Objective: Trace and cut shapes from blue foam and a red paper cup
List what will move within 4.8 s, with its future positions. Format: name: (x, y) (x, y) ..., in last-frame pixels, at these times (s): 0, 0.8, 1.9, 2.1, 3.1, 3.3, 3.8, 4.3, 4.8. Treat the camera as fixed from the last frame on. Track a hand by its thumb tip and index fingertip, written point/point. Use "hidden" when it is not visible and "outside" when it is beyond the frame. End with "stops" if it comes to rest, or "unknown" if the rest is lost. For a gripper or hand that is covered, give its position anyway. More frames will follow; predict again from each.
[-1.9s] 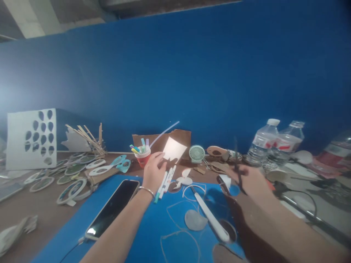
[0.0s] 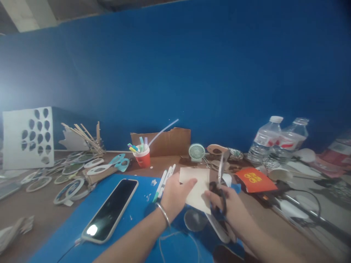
black-handled scissors: (218, 187) (218, 185) (209, 192) stops
cream card with notched edge: (196, 187) (188, 166) (189, 167) (188, 168) (188, 167) stops
left hand: (195, 179)/(194, 178) (188, 171)/(186, 185) (188, 172)/(186, 190) (187, 172)/(186, 190) (188, 173)/(185, 187) (188, 173)/(185, 187) (188, 172)/(184, 187) (187, 171)/(181, 186) (185, 170)/(180, 183)
right hand: (204, 191)/(212, 200) (206, 189)/(208, 191) (201, 199)/(206, 213) (201, 199)/(207, 213) (204, 201)/(212, 215) (204, 201)/(211, 214) (205, 201)/(213, 214) (206, 204)/(218, 214) (206, 206)/(219, 213)

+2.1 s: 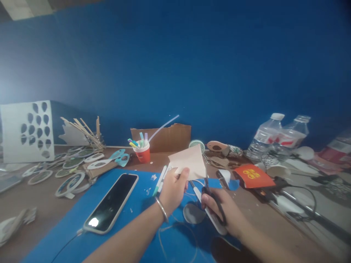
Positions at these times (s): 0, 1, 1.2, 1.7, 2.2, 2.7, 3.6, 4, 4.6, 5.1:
cream card with notched edge: (188, 163) (188, 162) (187, 163) (187, 162) (186, 160) (187, 160) (186, 161) (187, 162) (196, 154) (203, 160)
left hand: (187, 167)/(185, 185) (188, 168)/(184, 182) (188, 169)/(184, 182) (188, 167)/(184, 182) (186, 166)/(181, 180) (185, 165)/(179, 178) (185, 164)/(175, 178) (184, 166)/(178, 177) (193, 169)/(196, 181) (199, 177)/(202, 189)
right hand: (200, 193)/(205, 207) (203, 195)/(210, 208) (203, 195)/(210, 208) (204, 195)/(211, 208) (205, 198)/(216, 208) (205, 200)/(218, 207) (205, 204)/(221, 208) (204, 207)/(224, 210) (203, 200)/(212, 213) (203, 204)/(205, 210)

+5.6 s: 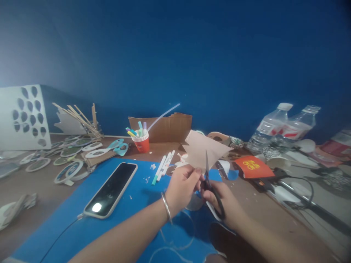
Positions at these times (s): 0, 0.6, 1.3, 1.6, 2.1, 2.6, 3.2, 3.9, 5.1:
black-handled scissors: (207, 180) (208, 179) (208, 181) (209, 180) (209, 179) (208, 181) (208, 181) (206, 180) (218, 173)
cream card with notched edge: (204, 150) (204, 149) (208, 152) (207, 159) (213, 152) (214, 156) (216, 161) (210, 155) (226, 166)
small cream paper cutout: hidden hidden hidden hidden hidden hidden hidden (194, 164) (204, 174)
left hand: (200, 168)/(202, 180) (200, 167)/(202, 179) (197, 167)/(195, 179) (197, 170)/(190, 181) (200, 166)/(200, 180) (200, 172)/(199, 185) (196, 172)/(193, 185) (194, 169)/(192, 180) (201, 174)/(199, 182)
right hand: (203, 193)/(204, 198) (205, 194)/(208, 199) (205, 195)/(212, 200) unknown

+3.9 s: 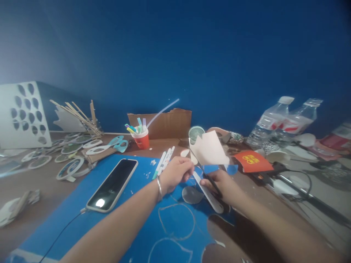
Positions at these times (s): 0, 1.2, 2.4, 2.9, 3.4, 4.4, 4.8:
black-handled scissors: (205, 174) (218, 167) (215, 168) (222, 166) (205, 175) stops
cream card with notched edge: (210, 150) (224, 161) stops
small cream paper cutout: (193, 159) (203, 169) (202, 173) (203, 171) (197, 160) (199, 163) (199, 163)
left hand: (193, 164)/(192, 174) (201, 169)/(198, 176) (201, 172)/(202, 171) (204, 171)/(200, 170) (199, 161)/(197, 165) (201, 165)/(198, 173) (201, 164)/(197, 172)
right hand: (198, 183)/(214, 187) (204, 173)/(208, 179) (201, 175)/(207, 178) (206, 170)/(209, 175) (197, 179)/(199, 190) (197, 181)/(202, 191) (197, 180)/(203, 193)

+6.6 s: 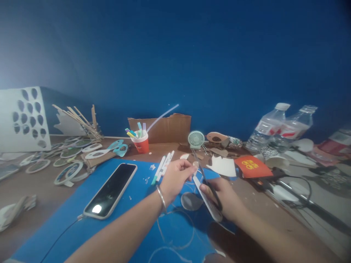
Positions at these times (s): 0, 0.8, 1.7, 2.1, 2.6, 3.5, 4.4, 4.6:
small cream paper cutout: (196, 166) (195, 164) (193, 164) (193, 163) (191, 163) (198, 170) (201, 170) (201, 171)
left hand: (197, 166)/(194, 172) (196, 165)/(192, 172) (194, 163)/(191, 169) (193, 163)/(190, 168) (190, 159)/(189, 164) (193, 167)/(196, 182) (196, 168)/(198, 183) (197, 169)/(198, 185)
right hand: (199, 185)/(209, 196) (198, 185)/(213, 195) (200, 187)/(215, 195) (200, 187)/(215, 195) (199, 188)/(214, 196) (197, 195)/(206, 203) (200, 196)/(205, 200) (200, 196)/(204, 199)

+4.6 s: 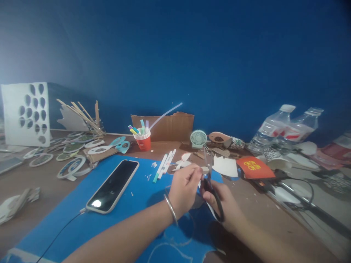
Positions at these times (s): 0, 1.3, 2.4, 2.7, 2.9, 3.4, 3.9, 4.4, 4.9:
small cream paper cutout: (204, 169) (197, 164) (195, 161) (199, 163) stops
left hand: (200, 167)/(201, 183) (195, 162)/(196, 176) (196, 167)/(198, 181) (199, 171)/(200, 184) (200, 170)/(200, 183) (200, 167)/(199, 181) (198, 166)/(198, 179) stops
right hand: (202, 194)/(205, 198) (201, 192)/(212, 199) (197, 192)/(210, 200) (198, 192)/(204, 198) (201, 192)/(204, 198) (201, 192)/(210, 199) stops

